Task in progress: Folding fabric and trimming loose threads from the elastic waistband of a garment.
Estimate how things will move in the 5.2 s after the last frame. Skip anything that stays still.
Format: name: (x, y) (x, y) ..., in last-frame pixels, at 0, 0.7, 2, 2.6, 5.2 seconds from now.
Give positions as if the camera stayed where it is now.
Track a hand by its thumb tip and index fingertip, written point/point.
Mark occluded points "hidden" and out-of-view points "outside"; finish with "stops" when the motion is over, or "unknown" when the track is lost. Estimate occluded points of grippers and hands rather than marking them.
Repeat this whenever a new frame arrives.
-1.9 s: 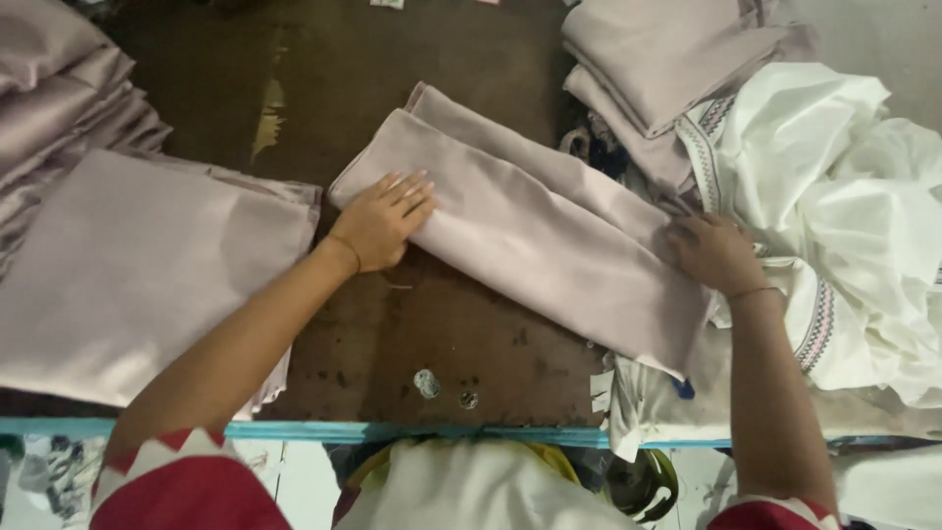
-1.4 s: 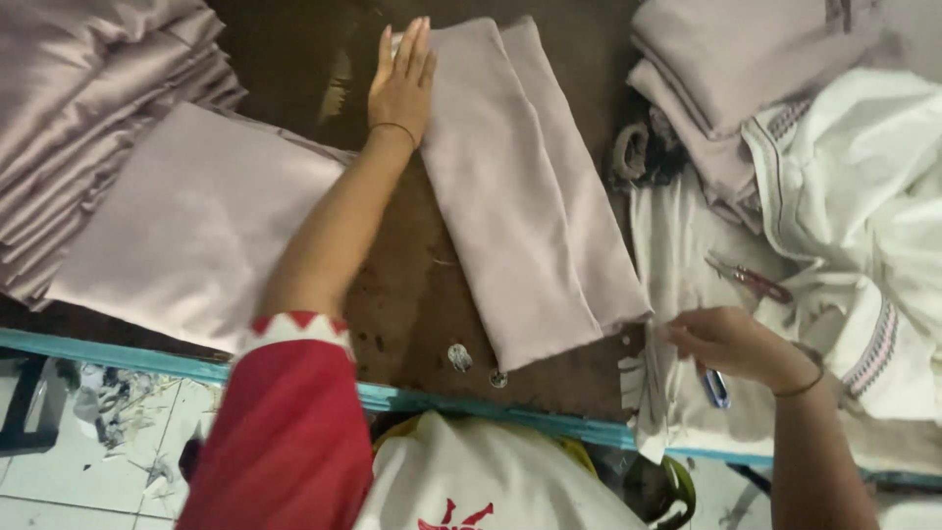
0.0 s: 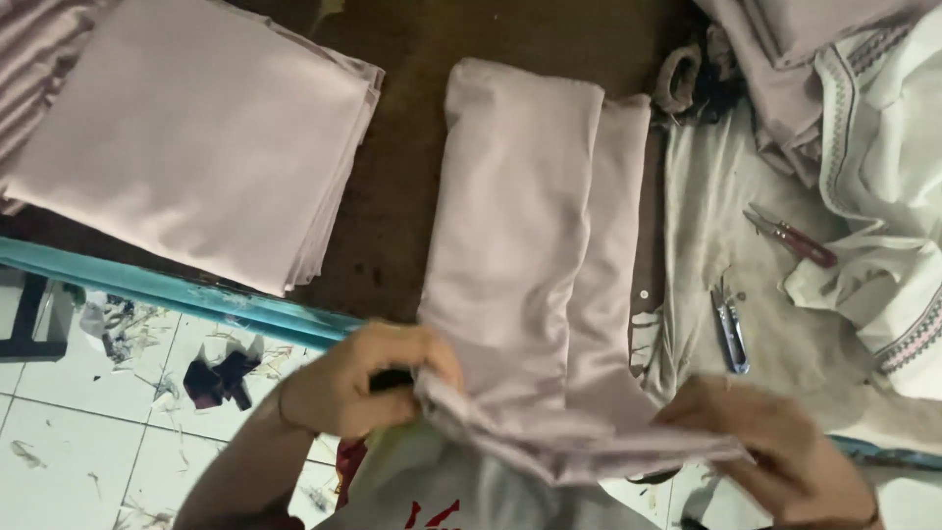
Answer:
folded mauve satin cloth: (537, 294) (538, 215) (539, 204) (544, 215) (190, 111)
blue thread snips: (730, 331) (730, 331) (730, 331) (730, 331) (733, 301)
left hand: (447, 405)/(452, 408) (458, 123)/(454, 99) (465, 141)/(430, 122) (483, 170)/(465, 141) unknown
right hand: (702, 450)/(656, 455) (655, 153)/(650, 151) (604, 182)/(671, 129) (597, 212)/(631, 184) (717, 301)/(737, 297)

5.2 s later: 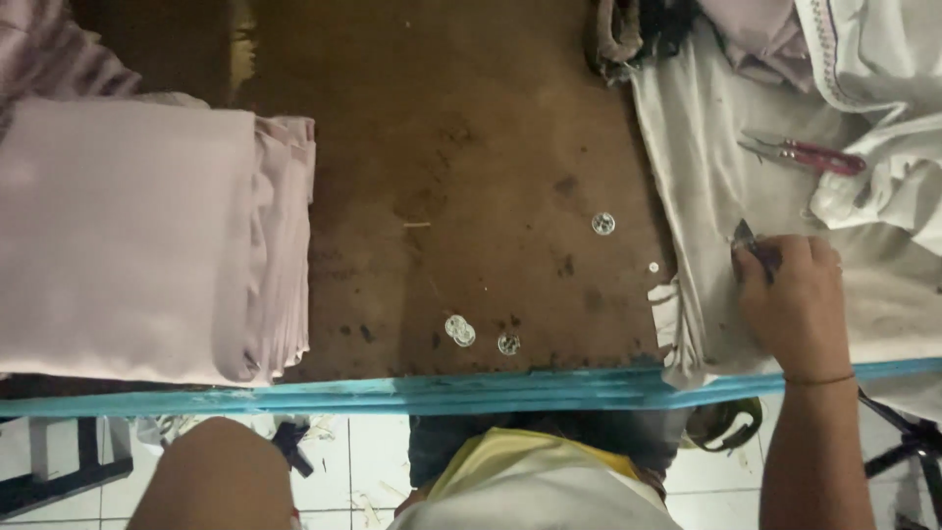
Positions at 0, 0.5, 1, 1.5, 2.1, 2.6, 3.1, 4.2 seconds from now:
mauve garment with elastic waistband: hidden hidden outside outside (561, 186) (553, 194) (549, 203) (490, 161)
blue thread snips: (757, 250) (806, 195) (786, 79) outside (727, 3) (698, 47) (645, 79) (709, 123)
right hand: (739, 254)/(761, 243) (784, 208)/(778, 160) outside outside (479, 285)/(485, 274) (674, 55)/(680, 74) (610, 110)/(642, 83) (667, 99)/(694, 137)

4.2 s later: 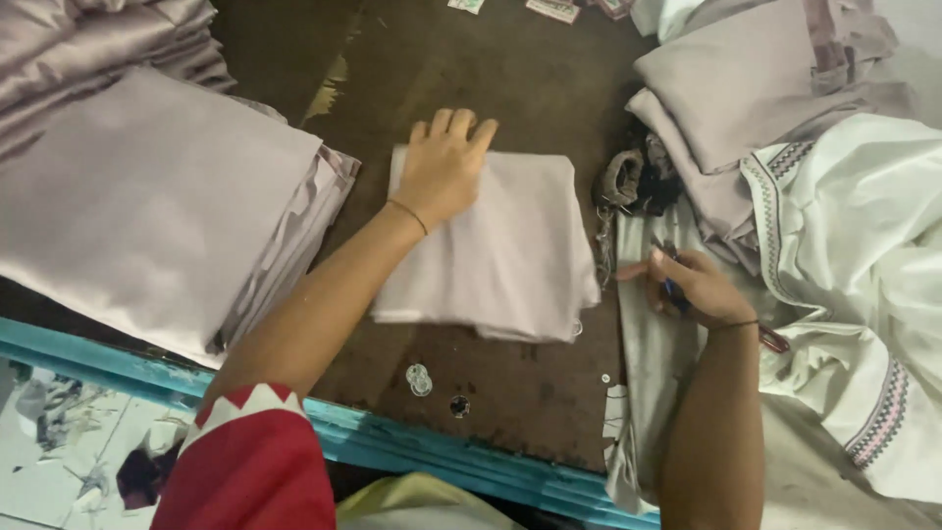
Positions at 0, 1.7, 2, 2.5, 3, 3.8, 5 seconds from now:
mauve garment with elastic waistband: (493, 247) (479, 212) (481, 203) (482, 200) (489, 170) (564, 195) (534, 173)
blue thread snips: (670, 280) (652, 125) (628, 248) (617, 258) (455, 193) (788, 242) (581, 176)
left hand: (476, 164)/(490, 138) (449, 137)/(460, 88) (418, 211)/(413, 214) (420, 221)/(409, 232) (432, 220)/(435, 225) (452, 252)/(449, 246) (461, 276)/(459, 211)
right hand: (643, 251)/(658, 288) (631, 123)/(610, 98) (613, 235)/(612, 238) (597, 246)/(600, 245) (426, 198)/(443, 194) (746, 226)/(753, 252) (586, 134)/(575, 140)

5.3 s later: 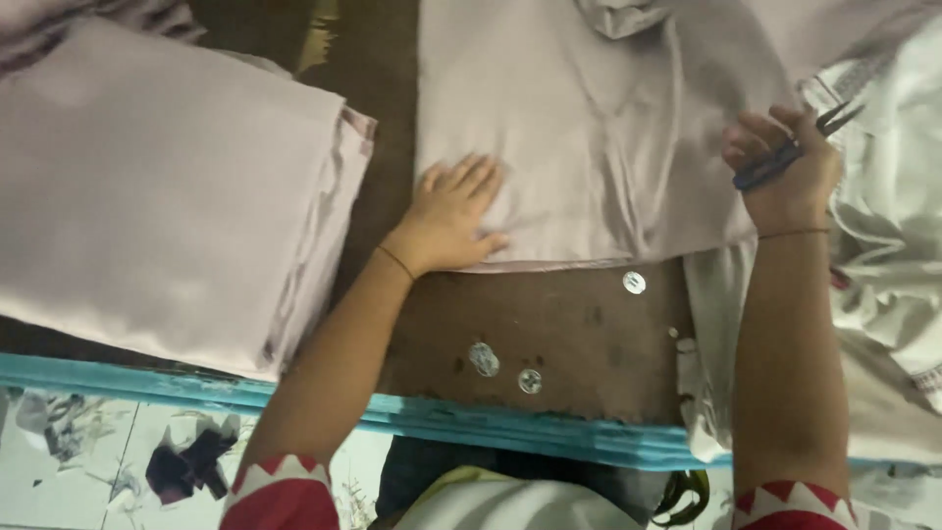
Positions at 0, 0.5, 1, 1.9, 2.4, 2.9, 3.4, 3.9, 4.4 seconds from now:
mauve garment with elastic waistband: (618, 132) (631, 125) (607, 142) (573, 163) (586, 138) (581, 99) (582, 115) (590, 118) (597, 122)
blue thread snips: (783, 155) (781, 202) (781, 202) (640, 237) (679, 164) (602, 126) (595, 208) (574, 221) (580, 220)
left hand: (508, 239)/(503, 168) (622, 230)/(650, 229) (298, 185)/(305, 185) (489, 249)/(489, 253) (512, 162)/(512, 166) (520, 114)/(527, 117) (535, 158)/(536, 157) (545, 175)/(542, 177) (542, 177)/(542, 176)
right hand: (790, 114)/(772, 115) (803, 164)/(773, 162) (778, 169)/(770, 169) (607, 244)/(610, 212) (635, 164)/(659, 186) (586, 136)/(606, 131) (570, 198)/(574, 180) (554, 218)/(560, 207) (560, 215)/(563, 207)

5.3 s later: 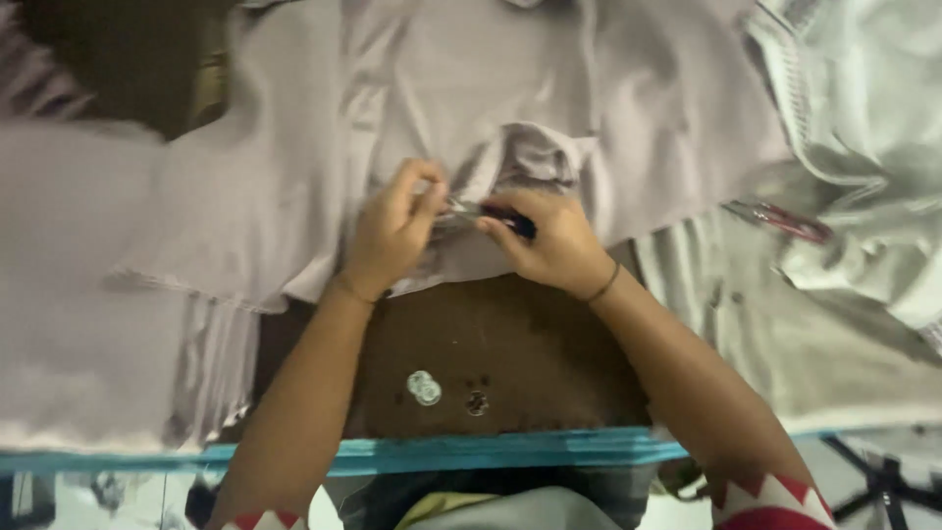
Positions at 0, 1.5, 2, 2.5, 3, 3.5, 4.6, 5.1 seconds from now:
mauve garment with elastic waistband: (486, 118) (454, 140) (462, 101) (482, 99) (476, 103) (461, 107) (456, 107) (463, 89)
blue thread snips: (497, 218) (773, 300) stops
red thread snips: (783, 222) (788, 178) (616, 122) (627, 121) (615, 121) (615, 124) (597, 154) (560, 169)
left hand: (441, 189)/(443, 186) (508, 299)/(498, 327) (500, 162)/(514, 131) (547, 160)/(552, 155) (547, 151)/(547, 150) (527, 120)/(525, 123) (515, 111)/(512, 122) (513, 111)/(510, 123)
right hand: (485, 217)/(485, 203) (763, 190)/(763, 181) (592, 141)/(604, 148) (593, 129)/(612, 137) (592, 117)/(571, 129) (593, 120)/(579, 137) (578, 144)/(569, 133) (551, 177)/(558, 155)

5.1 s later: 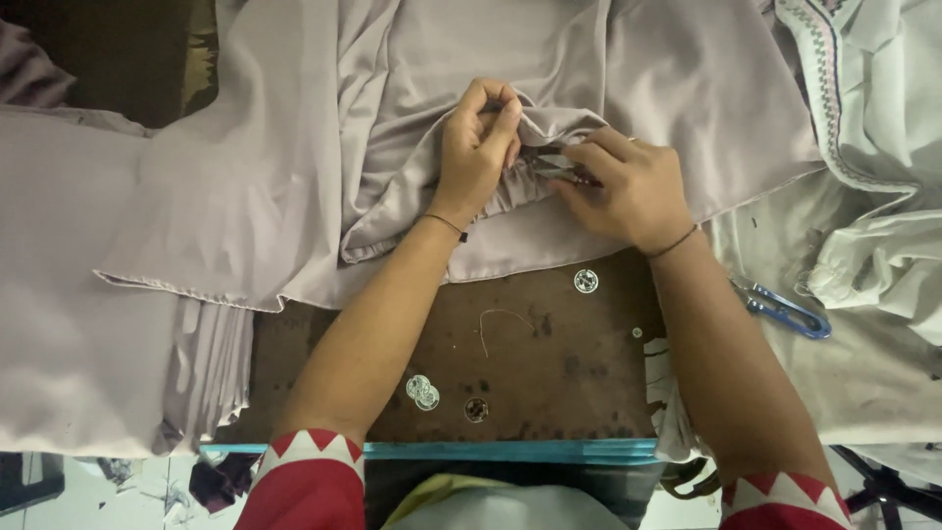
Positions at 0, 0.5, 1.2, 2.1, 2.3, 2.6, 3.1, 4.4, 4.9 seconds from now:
mauve garment with elastic waistband: (464, 81) (479, 77) (486, 75) (485, 74) (490, 82) (492, 98) (491, 82) (482, 107) (469, 109)
red thread snips: (567, 168) (562, 161) (553, 160) (550, 157) (579, 168) (652, 137) (611, 158) (625, 129) (629, 124)
left hand: (518, 106)/(514, 118) (520, 107)/(514, 118) (523, 109)/(517, 121) (525, 107)/(521, 116) (542, 132)/(542, 127) (632, 403)/(570, 399) (508, 141)/(512, 123) (454, 188)/(452, 181) (459, 262)/(449, 261)
right hand: (556, 177)/(565, 154) (556, 155)/(563, 154) (555, 156)/(563, 153) (564, 161)/(569, 169) (566, 165)/(572, 148) (659, 93)/(623, 104) (601, 114)/(586, 125) (595, 144)/(600, 153) (592, 137)/(597, 142)

